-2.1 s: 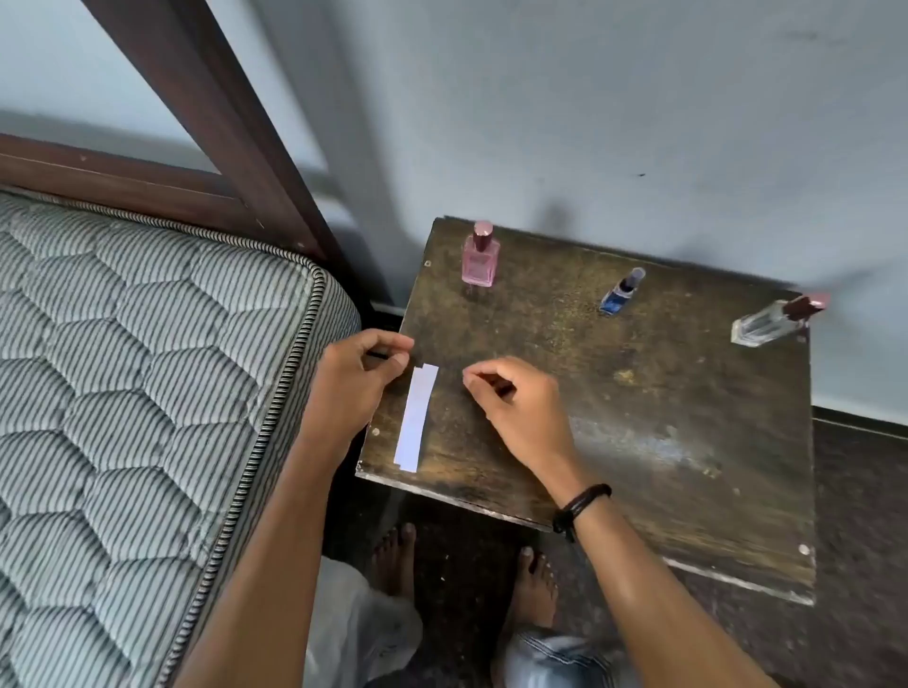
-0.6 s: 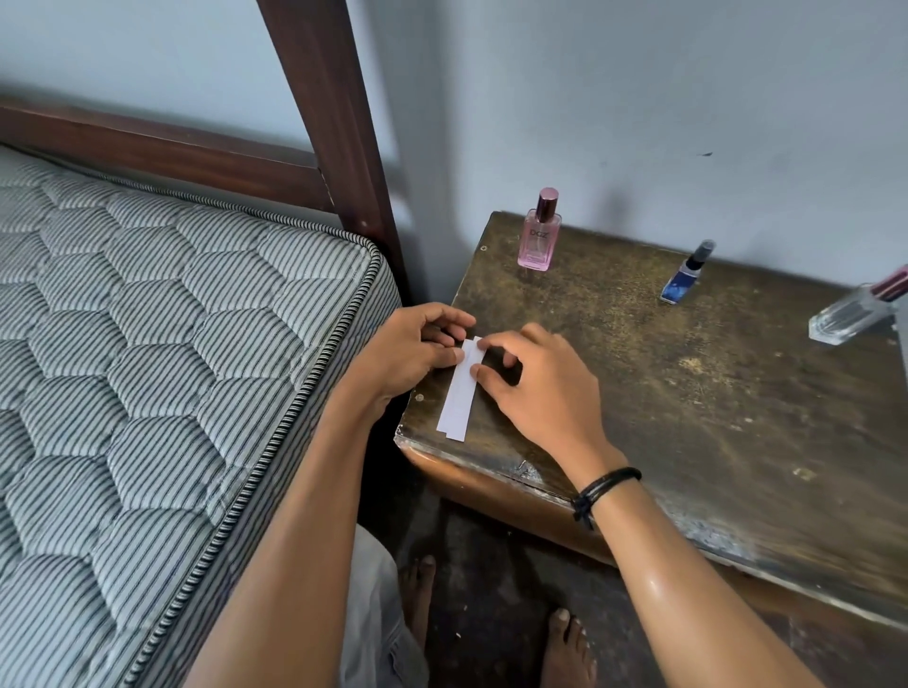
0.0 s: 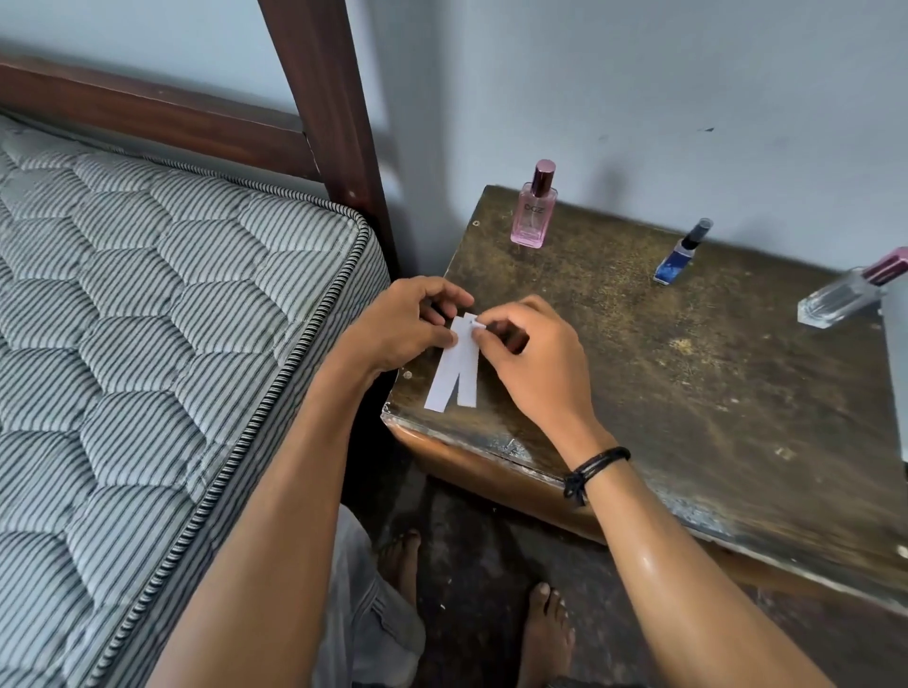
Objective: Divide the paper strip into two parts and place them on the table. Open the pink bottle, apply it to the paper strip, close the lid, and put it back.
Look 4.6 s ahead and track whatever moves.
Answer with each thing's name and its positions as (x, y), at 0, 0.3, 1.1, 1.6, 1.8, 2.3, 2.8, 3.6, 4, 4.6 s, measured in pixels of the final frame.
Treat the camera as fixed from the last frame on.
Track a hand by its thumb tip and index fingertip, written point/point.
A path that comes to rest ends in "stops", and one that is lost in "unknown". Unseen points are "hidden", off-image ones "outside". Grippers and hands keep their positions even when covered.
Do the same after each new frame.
white paper strip: (468, 363) (498, 342) (527, 357) (528, 360) (527, 360) (538, 362) stops
pink glass perfume bottle: (533, 217) (533, 217) (533, 217) (533, 217) (533, 217) (533, 217) (533, 217) (533, 217) (534, 217) (534, 289)
metallic pink bottle cap: (543, 177) (543, 177) (543, 177) (543, 177) (543, 177) (543, 177) (543, 177) (543, 177) (543, 179) (525, 238)
left hand: (451, 341)/(471, 306) (456, 332)/(468, 296) (527, 367)/(526, 335) (526, 363)/(527, 330) (524, 365)/(527, 331) (524, 341)/(522, 324) (495, 307)/(509, 308) (554, 241)/(498, 181) (563, 213)/(538, 200) (564, 276)/(548, 260)
right hand: (478, 330)/(477, 326) (519, 323)/(522, 300) (528, 340)/(533, 294) (515, 351)/(526, 305) (509, 416)/(542, 288) (490, 499)/(510, 321) (575, 351)/(543, 351) (585, 307)/(606, 366) (607, 330)/(597, 325) (590, 297)/(569, 278)

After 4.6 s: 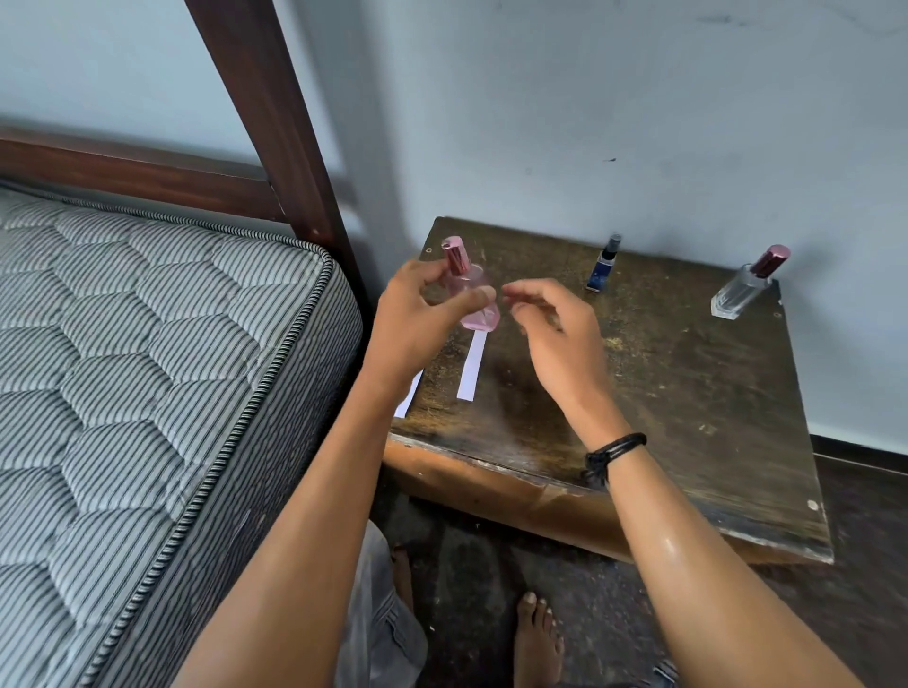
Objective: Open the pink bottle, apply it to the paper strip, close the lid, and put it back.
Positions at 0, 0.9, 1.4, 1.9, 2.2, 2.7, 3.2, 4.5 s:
pink glass perfume bottle: (472, 299) (485, 313) (491, 321) (502, 330) (538, 322) (587, 303) (589, 296) (546, 329)
metallic pink bottle cap: (455, 255) (453, 269) (460, 274) (452, 260) (449, 259) (550, 355) (556, 376) hidden
left hand: (493, 285)/(480, 274) (474, 281)/(477, 291) (471, 285)/(470, 299) (464, 267)/(465, 283) (464, 267)/(463, 272) (553, 377)/(543, 358) (534, 390)/(547, 367) (495, 295)/(508, 277)
right hand: (521, 303)/(502, 288) (500, 298)/(492, 302) (499, 294)/(483, 301) (503, 299)/(488, 301) (542, 296)/(526, 294) (593, 280)/(581, 258) (584, 279)/(585, 234) (542, 300)/(513, 312)

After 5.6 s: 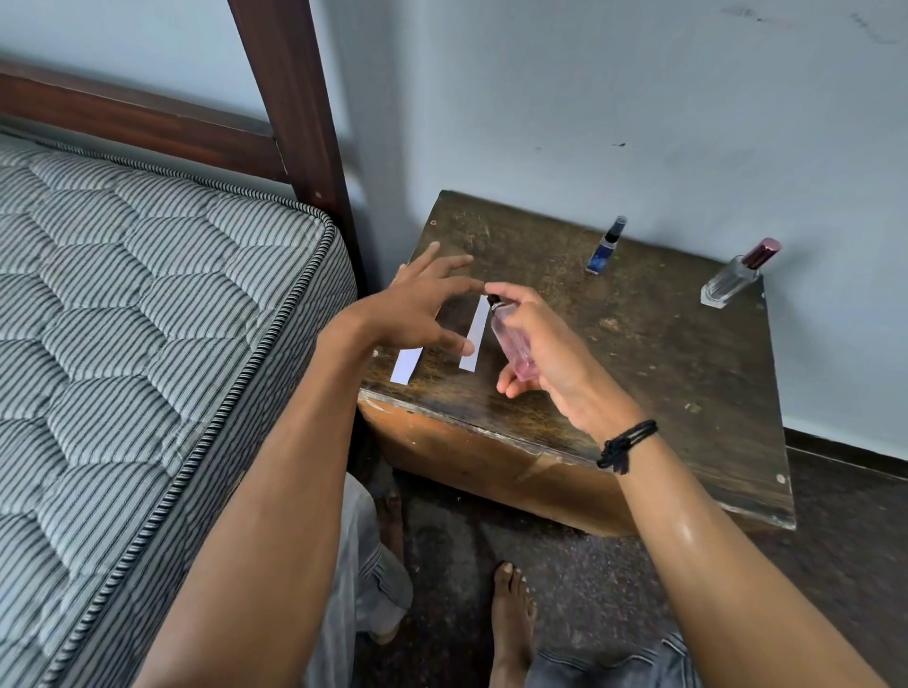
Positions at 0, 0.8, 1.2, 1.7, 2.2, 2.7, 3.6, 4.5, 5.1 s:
pink glass perfume bottle: (515, 340) (519, 334) (503, 339) (497, 343) (494, 343) (492, 344) (494, 344) (504, 324) (514, 313)
left hand: (472, 349)/(486, 285) (468, 363)/(486, 297) (469, 364)/(485, 295) (469, 365)/(483, 296) (467, 363)/(484, 295) (465, 363)/(483, 296) (460, 374)/(478, 303) (452, 370)/(471, 305) (487, 312)/(489, 286)
right hand: (505, 316)/(481, 291) (513, 319)/(496, 297) (486, 341)/(481, 307) (479, 343)/(477, 313) (474, 347)/(476, 315) (470, 349)/(478, 319) (476, 346)/(474, 313) (487, 323)/(478, 289) (503, 297)/(535, 264)

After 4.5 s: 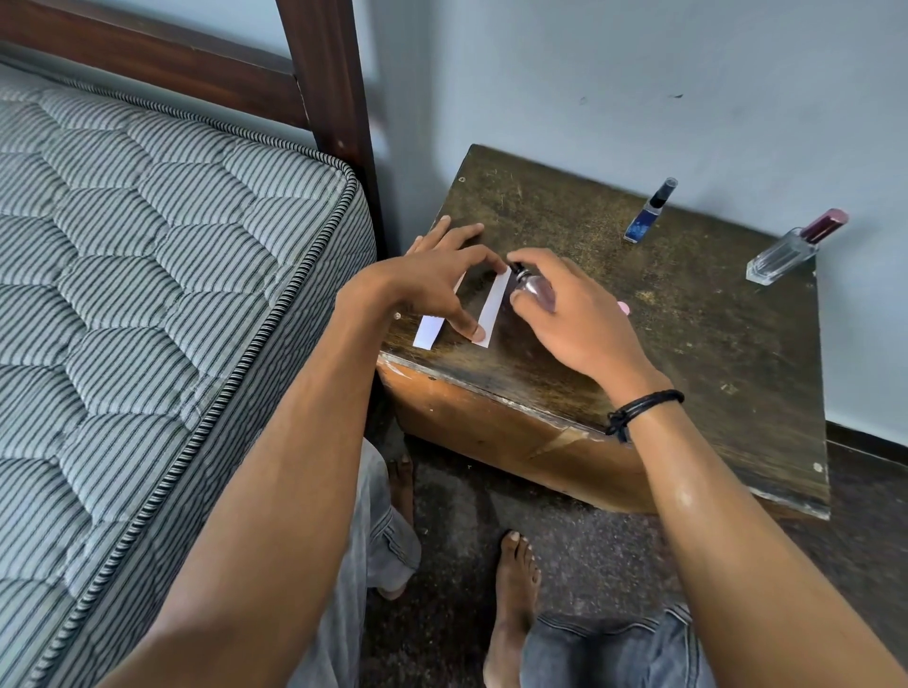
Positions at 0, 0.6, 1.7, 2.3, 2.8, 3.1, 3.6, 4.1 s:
pink glass perfume bottle: (536, 291) (549, 278) (561, 296) (562, 296) (572, 300) stops
metallic pink bottle cap: (623, 308) (623, 308) (623, 308) (621, 312) (622, 257) (615, 251) (596, 261) (592, 265)
left hand: (477, 338)/(500, 270) (519, 277)/(522, 249) (545, 295)/(531, 282) (546, 299)/(556, 263) (557, 305)/(558, 275) (551, 301)/(555, 275) (561, 303)/(562, 276) (561, 301)/(559, 275)
right hand: (519, 289)/(511, 253) (538, 261)/(576, 227) (590, 300)/(607, 243) (610, 323)/(606, 299) (613, 264)/(643, 242) (610, 258)/(630, 241) (588, 271)/(594, 241) (585, 273)/(593, 248)

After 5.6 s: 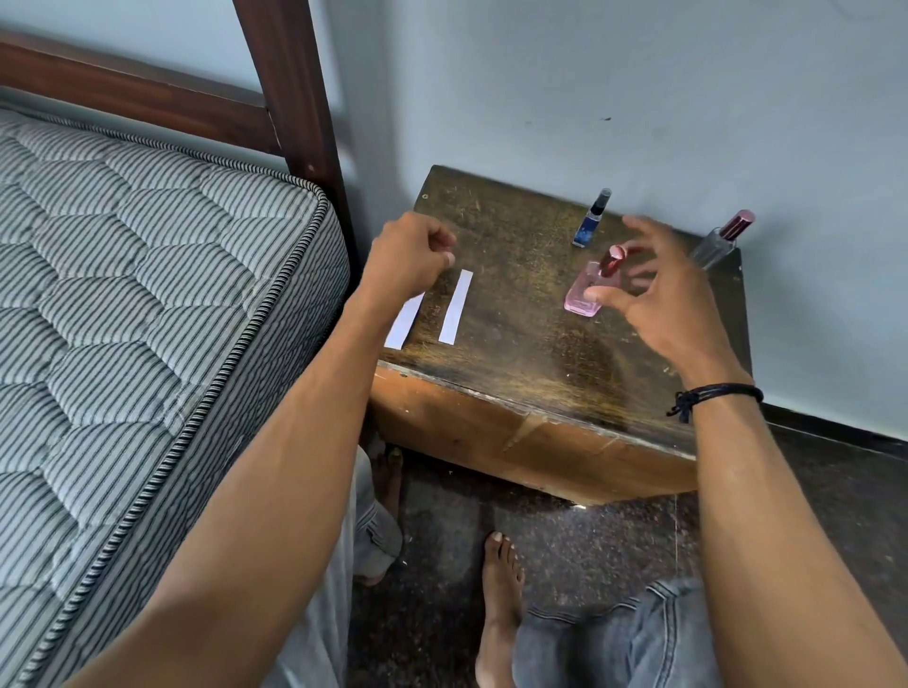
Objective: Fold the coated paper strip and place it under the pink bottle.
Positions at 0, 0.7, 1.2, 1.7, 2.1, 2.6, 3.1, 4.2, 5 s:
white paper strip: (455, 306) (451, 307) (474, 302) (517, 296) (525, 282) (538, 261) (520, 266) (463, 241) (459, 232)
left hand: (450, 257)/(453, 243) (467, 277)/(469, 268) (480, 265)/(481, 257) (515, 267)/(512, 242) (512, 277)/(516, 259) (525, 296)/(513, 304) (520, 289)/(507, 296) (464, 283)/(453, 290) (452, 255)/(453, 252)
right hand: (586, 291)/(623, 221) (499, 319)/(498, 315) (506, 301)/(505, 291) (528, 260)/(529, 254) (547, 241)/(547, 243) (567, 222)/(566, 221) (544, 237)/(540, 240) (501, 205)/(499, 208) (482, 203)/(478, 209)

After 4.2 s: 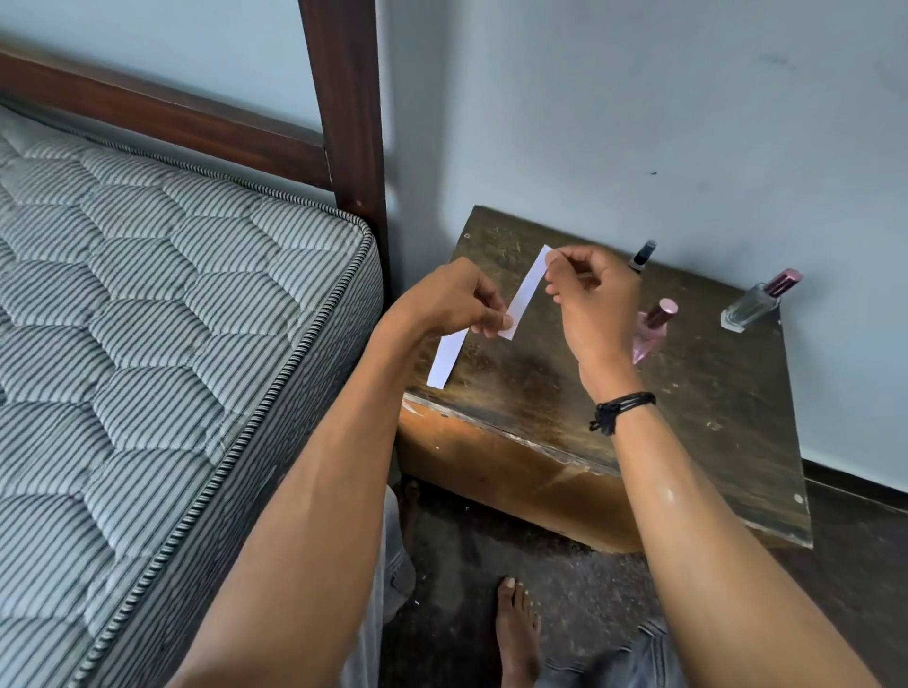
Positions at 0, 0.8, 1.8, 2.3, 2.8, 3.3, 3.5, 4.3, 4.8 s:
white paper strip: (526, 292) (511, 277) stops
pink glass perfume bottle: (645, 338) (645, 338) (645, 338) (645, 338) (645, 338) (645, 338) (645, 338) (641, 339) (612, 316)
metallic pink bottle cap: (661, 314) (661, 314) (661, 314) (661, 314) (661, 314) (661, 314) (661, 314) (660, 312) (629, 288)
left hand: (509, 326)/(498, 331) (494, 295)/(495, 292) (492, 292)/(501, 284) (492, 289)/(500, 283) (493, 284)/(498, 276) (499, 266)/(506, 261) (544, 282)/(546, 277) (614, 343)/(611, 333) (588, 316)/(588, 309)
right hand: (554, 254)/(553, 257) (524, 245)/(520, 251) (519, 242)/(530, 251) (521, 242)/(532, 251) (536, 237)/(538, 252) (519, 316)/(514, 314) (568, 366)/(559, 365) (633, 356)/(643, 329) (611, 332)/(618, 306)

